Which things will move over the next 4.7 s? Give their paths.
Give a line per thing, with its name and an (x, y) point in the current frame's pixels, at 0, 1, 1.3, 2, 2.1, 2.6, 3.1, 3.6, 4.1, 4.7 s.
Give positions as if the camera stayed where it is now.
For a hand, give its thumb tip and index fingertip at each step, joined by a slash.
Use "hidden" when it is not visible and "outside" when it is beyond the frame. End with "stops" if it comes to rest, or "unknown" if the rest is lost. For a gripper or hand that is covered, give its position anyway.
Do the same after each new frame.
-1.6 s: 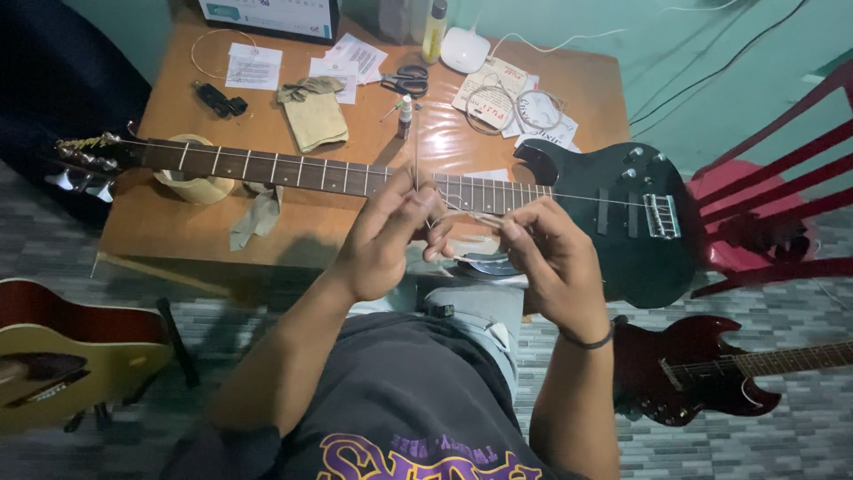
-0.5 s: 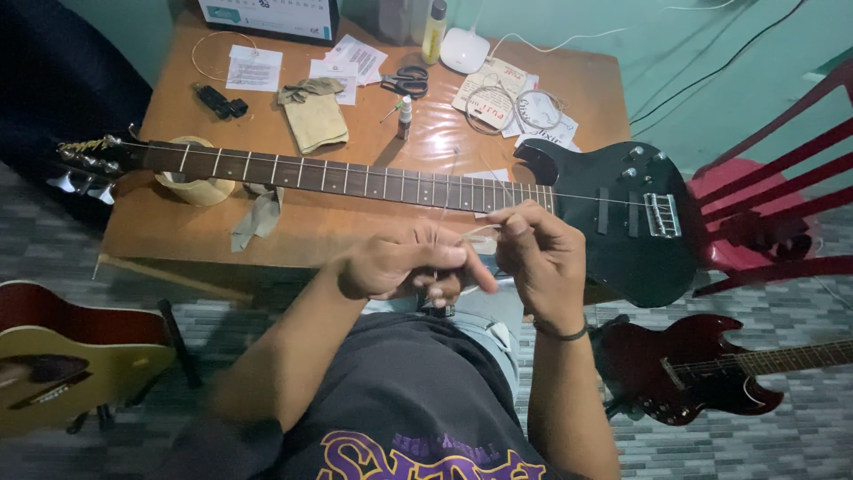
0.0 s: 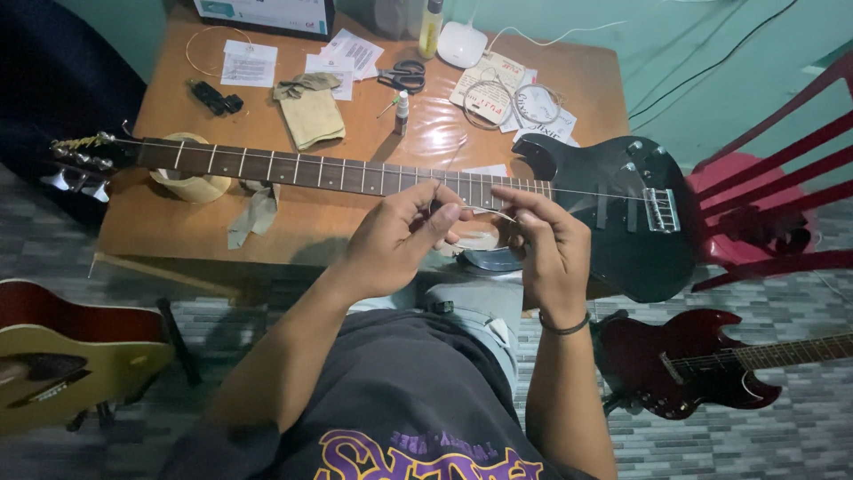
metal guitar string: (485, 211) (487, 246) (482, 224) (476, 217) (469, 210) (470, 212) (489, 230) (476, 228) (471, 231) (487, 203)
left hand: (452, 204)/(465, 218) (430, 188)/(442, 198) (434, 181)/(440, 193) (446, 201)/(445, 212) (451, 201)/(448, 215) (454, 203)/(449, 221) (433, 179)/(439, 185) (439, 190)/(437, 206) (421, 187)/(420, 197) (451, 204)/(448, 208)
right hand: (524, 208)/(495, 191) (552, 185)/(559, 155) (509, 231)/(491, 218) (469, 221)/(484, 234) (488, 198)/(486, 228) (506, 199)/(482, 207) (574, 183)/(556, 164) (474, 245)/(493, 251) (665, 184)/(609, 167) (485, 205)/(483, 197)

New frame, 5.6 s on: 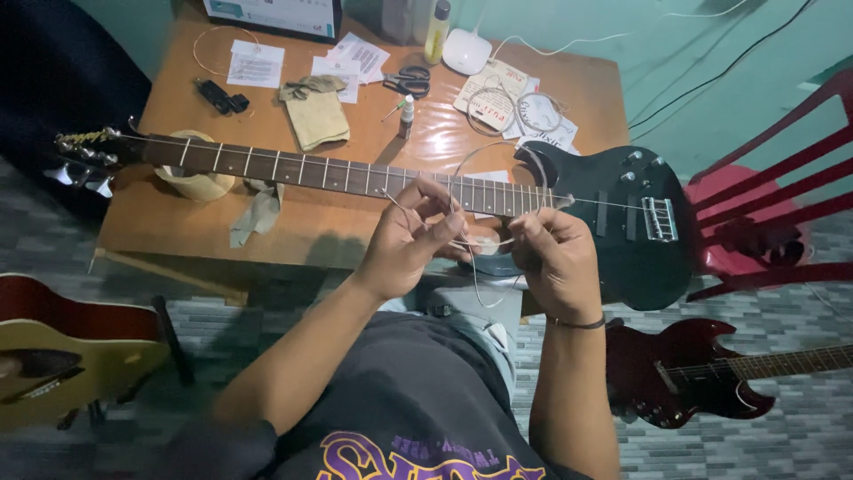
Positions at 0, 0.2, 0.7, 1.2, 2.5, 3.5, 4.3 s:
metal guitar string: (490, 241) (497, 250) (484, 258) (476, 242) (471, 247) (452, 273) (470, 241)
left hand: (460, 218)/(454, 207) (399, 271)/(463, 225) (452, 240)/(474, 233) (466, 230)/(468, 216) (451, 207)/(468, 213) (381, 157)/(383, 188) (415, 174)/(419, 198)
right hand: (526, 220)/(513, 230) (531, 211)/(526, 225) (512, 209)/(496, 224) (518, 200)/(486, 209) (474, 238)/(496, 263) (603, 208)/(589, 229) (496, 258)/(495, 256)

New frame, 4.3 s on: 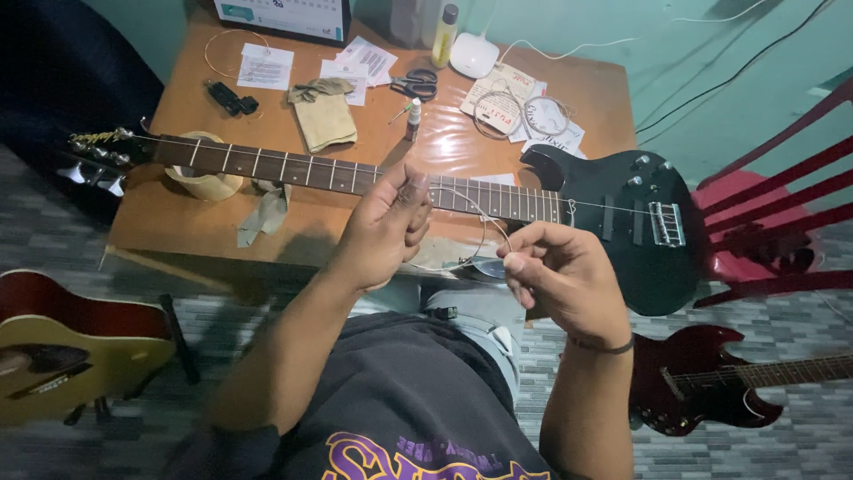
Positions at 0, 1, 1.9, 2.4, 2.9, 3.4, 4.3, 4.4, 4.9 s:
metal guitar string: (477, 243) (479, 212) (470, 247) (472, 233) (467, 197) (467, 257) (496, 172) (494, 170) (472, 270)
left hand: (422, 176)/(426, 199) (436, 191)/(444, 214) (429, 188)/(430, 207) (433, 190)/(431, 209) (413, 173)/(411, 199) (437, 189)/(431, 205) (406, 199)/(427, 195) (412, 203)/(429, 194) (435, 198)/(440, 204)
right hand: (503, 260)/(502, 258) (507, 233)/(507, 231) (498, 233)/(493, 227) (489, 244)/(488, 195) (514, 231)/(493, 229) (477, 217)/(457, 209) (599, 213)/(586, 212) (595, 218)/(581, 213) (500, 227)/(487, 193)

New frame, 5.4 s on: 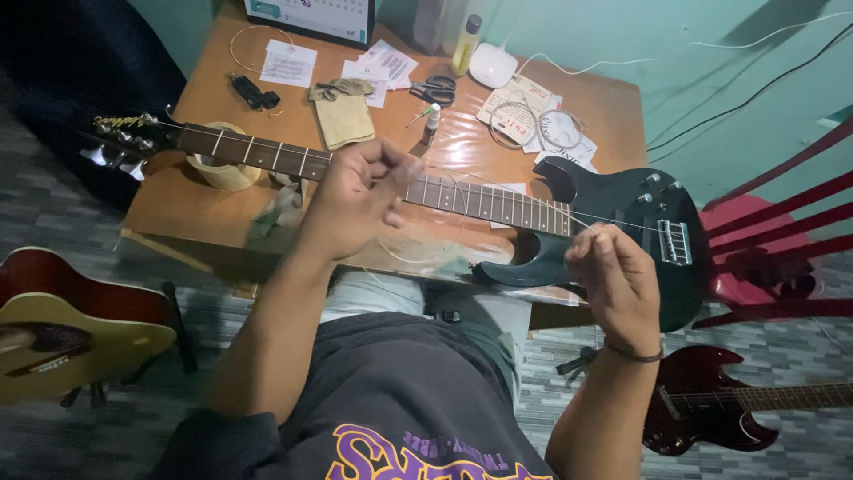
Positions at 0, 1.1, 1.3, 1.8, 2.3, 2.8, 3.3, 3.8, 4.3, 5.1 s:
metal guitar string: (486, 187) (496, 283) (470, 263) (597, 231) (578, 284) (460, 308) (580, 196) (544, 223) (607, 224) (644, 223)
left hand: (413, 164)/(412, 171) (440, 148)/(442, 180) (413, 116)/(426, 149) (383, 124)/(400, 149) (383, 119)/(385, 151) (433, 157)/(433, 193) (477, 198)/(461, 245) (537, 222)/(559, 222) (565, 238)/(554, 249) (574, 260)/(565, 256)
right hand: (602, 236)/(570, 258) (571, 205)/(609, 183) (515, 237)/(471, 268) (629, 227)/(590, 216) outside/(827, 372) (721, 278)/(695, 278) (605, 229)/(586, 227) (547, 249)/(540, 250) (574, 239)/(584, 228) (617, 240)/(610, 242)

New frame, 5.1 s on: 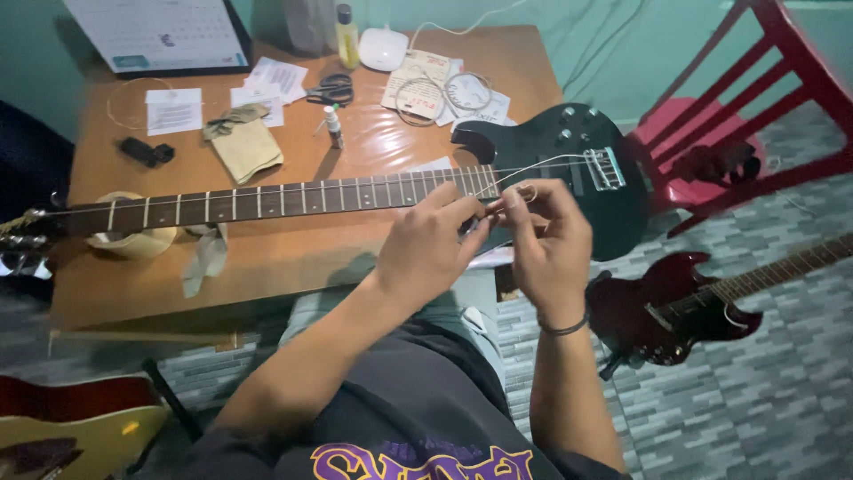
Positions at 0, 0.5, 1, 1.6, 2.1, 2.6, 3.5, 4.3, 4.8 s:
metal guitar string: (533, 167) (660, 248) (702, 251) (661, 216) (644, 213) (628, 219) (617, 227) (635, 214) (636, 212)
left hand: (483, 223)/(476, 222) (580, 193)/(580, 190) (594, 382)/(615, 353) (674, 171)/(671, 175) (650, 173)/(645, 178) (628, 164)/(624, 168) (595, 169)/(596, 156) stops
right hand: (510, 192)/(507, 196) (830, 236)/(829, 250) (764, 209)/(788, 225) (670, 171)/(678, 176) (651, 162)/(659, 166) (636, 168)/(634, 165) (622, 163)/(626, 169) stops

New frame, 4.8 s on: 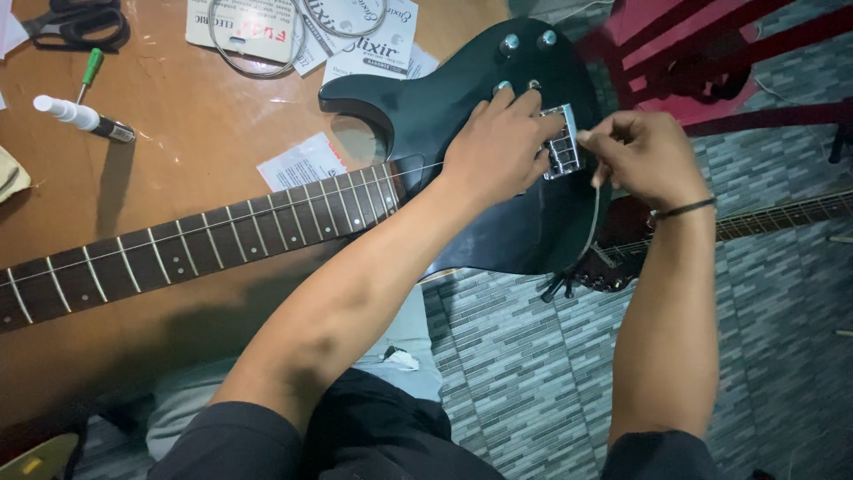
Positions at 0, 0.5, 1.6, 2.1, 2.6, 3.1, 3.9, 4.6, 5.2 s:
metal guitar string: (594, 220) (607, 214) (574, 222) (565, 231) (639, 226) (611, 225) (592, 140) (589, 133) (590, 140)
left hand: (542, 148)/(554, 126) (559, 150)/(563, 141) (567, 143)/(561, 137) (581, 137)/(571, 137) (576, 138)/(563, 131) (575, 138)/(565, 141) (570, 142)/(575, 129) (567, 144)/(551, 140) (566, 144)/(561, 145)
right hand: (582, 135)/(588, 153) (589, 132)/(590, 137) (592, 152)/(595, 115) (566, 193)/(613, 136) (614, 134)/(611, 124) (597, 130)/(586, 130) (595, 132)/(587, 133) (596, 132)/(587, 128) (599, 142)/(589, 137)

